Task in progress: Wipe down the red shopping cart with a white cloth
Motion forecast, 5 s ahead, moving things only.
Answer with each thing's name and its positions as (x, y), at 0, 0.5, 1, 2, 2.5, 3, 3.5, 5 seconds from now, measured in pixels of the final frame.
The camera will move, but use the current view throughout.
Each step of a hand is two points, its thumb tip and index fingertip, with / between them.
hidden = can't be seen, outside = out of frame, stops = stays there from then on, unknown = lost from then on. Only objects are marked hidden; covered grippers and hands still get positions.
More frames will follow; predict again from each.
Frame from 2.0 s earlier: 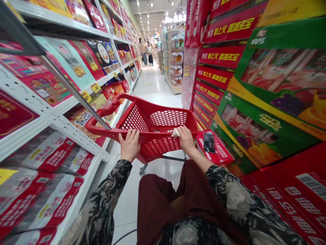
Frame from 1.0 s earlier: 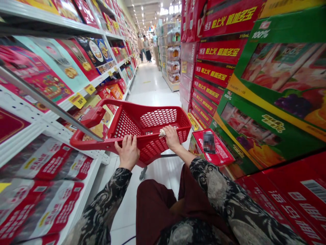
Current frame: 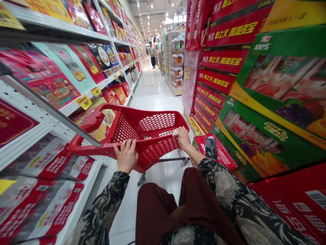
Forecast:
red shopping cart: (140, 135) (137, 135) (138, 134) (148, 131) (156, 129) (157, 134) (156, 137) (157, 137)
white cloth: (175, 133) (171, 130) (158, 133) (128, 141) (110, 114) (110, 106) (116, 112) (144, 155)
left hand: (135, 151)/(136, 139) (136, 150)/(137, 139) (143, 149)/(143, 136) (126, 153)/(124, 139) (124, 152)/(121, 136) (123, 152)/(122, 136) (126, 152)/(123, 136) (146, 155)/(146, 153)
right hand: (180, 135)/(176, 129) (175, 131)/(172, 128) (162, 133)/(159, 129) (134, 139)/(123, 131) (120, 126)/(107, 122) (123, 116)/(107, 111) (129, 121)/(116, 115) (148, 158)/(143, 146)

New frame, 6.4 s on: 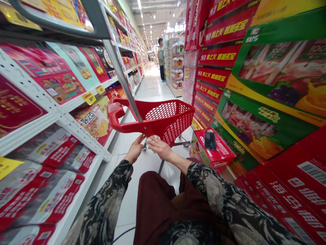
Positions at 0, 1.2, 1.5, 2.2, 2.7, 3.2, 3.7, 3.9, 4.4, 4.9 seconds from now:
white cloth: (151, 140) (150, 144) (141, 123) (141, 125) (147, 136) (147, 137) (147, 129) (148, 139) (146, 125) (155, 123)
left hand: (144, 147)/(145, 133) (143, 149)/(144, 133) (143, 147)/(142, 133) (142, 149)/(140, 133) (140, 152)/(143, 135) (137, 151)/(140, 135) (126, 138)/(126, 121) (126, 139)/(126, 123) (126, 132)/(125, 124) (131, 133)/(128, 123)
right hand: (151, 148)/(148, 148) (154, 148)/(148, 146) (146, 132)/(139, 127) (147, 134)/(140, 128) (151, 143)/(144, 139) (151, 146)/(145, 143) (149, 139)/(141, 136) (153, 144)/(145, 142) (152, 128)/(143, 120) (160, 128)/(152, 119)

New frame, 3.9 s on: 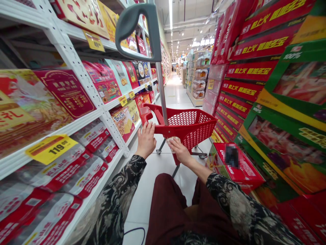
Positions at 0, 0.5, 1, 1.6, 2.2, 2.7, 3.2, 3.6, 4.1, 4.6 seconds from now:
red shopping cart: (182, 128) (181, 129) (179, 129) (182, 131) (181, 130) (176, 130) (168, 129) (168, 129) (171, 129) (175, 129)
white cloth: (170, 141) (170, 128) (179, 128) (172, 135) (165, 133) (162, 132) (174, 128) (161, 130) (178, 128) (188, 128)
left hand: (153, 137)/(155, 124) (155, 132)/(154, 125) (159, 133)/(157, 124) (160, 138)/(157, 128) (157, 139)/(155, 127) (154, 135)/(152, 129) (153, 138)/(153, 122) (159, 136)/(160, 122) (167, 136)/(169, 122) (169, 133)/(172, 122)
right hand: (174, 147)/(167, 143) (175, 132)/(169, 124) (182, 133)/(176, 123) (174, 143)/(170, 131) (170, 139)/(160, 131) (166, 137)/(157, 129) (178, 130)/(170, 125) (166, 133)/(157, 126) (182, 134)/(174, 127) (192, 133)/(186, 124)

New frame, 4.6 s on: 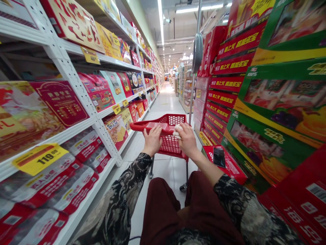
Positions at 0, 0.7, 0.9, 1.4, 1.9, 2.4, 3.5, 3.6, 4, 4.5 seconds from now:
red shopping cart: (166, 134) (171, 134) stops
white cloth: (177, 132) (185, 129) (180, 128) (177, 131) (177, 126) (170, 128) (176, 129) (167, 130) (178, 130) (175, 131)
left hand: (160, 138)/(163, 128) (162, 139)/(163, 127) (164, 138)/(164, 128) (163, 140)/(162, 127) (161, 141)/(159, 128) (170, 135)/(172, 120) (172, 135)/(176, 126) (164, 135)/(166, 126) (176, 135)/(179, 127) (175, 137)/(174, 127)
right hand: (180, 137)/(175, 129) (189, 134)/(183, 126) (184, 132)/(178, 125) (181, 135)/(176, 127) (179, 131)/(175, 124) (170, 137)/(170, 121) (187, 139)/(184, 126) stops

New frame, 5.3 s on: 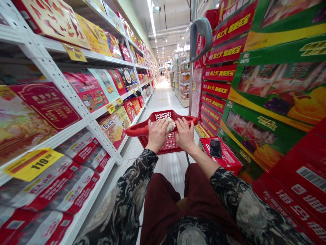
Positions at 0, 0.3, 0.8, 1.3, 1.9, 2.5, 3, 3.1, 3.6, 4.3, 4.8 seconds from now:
red shopping cart: (163, 131) (163, 132) (161, 131) (161, 130) (164, 124) (167, 117) (166, 116) (166, 116) stops
white cloth: (170, 125) (150, 127) (146, 126) (156, 125) (157, 125) (158, 120) (161, 120) (157, 116) (166, 119) stops
left hand: (168, 130)/(170, 121) (150, 131)/(150, 123) (146, 129)/(145, 123) (153, 130)/(155, 122) (156, 129)/(157, 123) (157, 122)/(157, 117) (159, 122)/(160, 118) (156, 119)/(157, 116) (163, 123)/(166, 117) unknown
right hand: (177, 133)/(174, 121) (182, 133)/(179, 121) (181, 133)/(177, 121) (166, 125)/(166, 117) (168, 120)/(166, 115) (170, 119)/(169, 115) (174, 119)/(171, 115) (174, 120)/(172, 114) (177, 117)/(175, 112) (175, 119)/(173, 113) (175, 115)/(175, 110)

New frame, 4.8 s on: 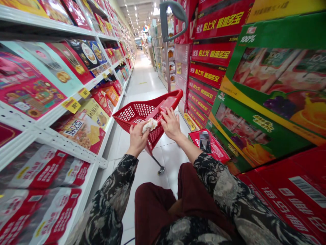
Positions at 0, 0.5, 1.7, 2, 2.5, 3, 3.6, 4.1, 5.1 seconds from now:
red shopping cart: (147, 119) (148, 124) (149, 127) (149, 126) (148, 128) (146, 129) (143, 128) stops
white cloth: (150, 125) (168, 124) (163, 125) (165, 125) (172, 123) (176, 119) (171, 117) (169, 119) (161, 124)
left hand: (149, 127)/(149, 122) (166, 128)/(167, 121) (160, 128)/(161, 121) (162, 128)/(163, 121) (167, 130)/(169, 121) (174, 126)/(176, 117) (169, 122)/(170, 113) (166, 127)/(167, 117) (158, 131)/(160, 122)
right hand: (161, 120)/(160, 112) (172, 119)/(169, 113) (179, 122)/(177, 117) (180, 122)/(179, 116) (180, 122)/(179, 113) (180, 124)/(177, 113) (176, 122)/(174, 112) (173, 127)/(169, 117) (176, 124)/(174, 115)

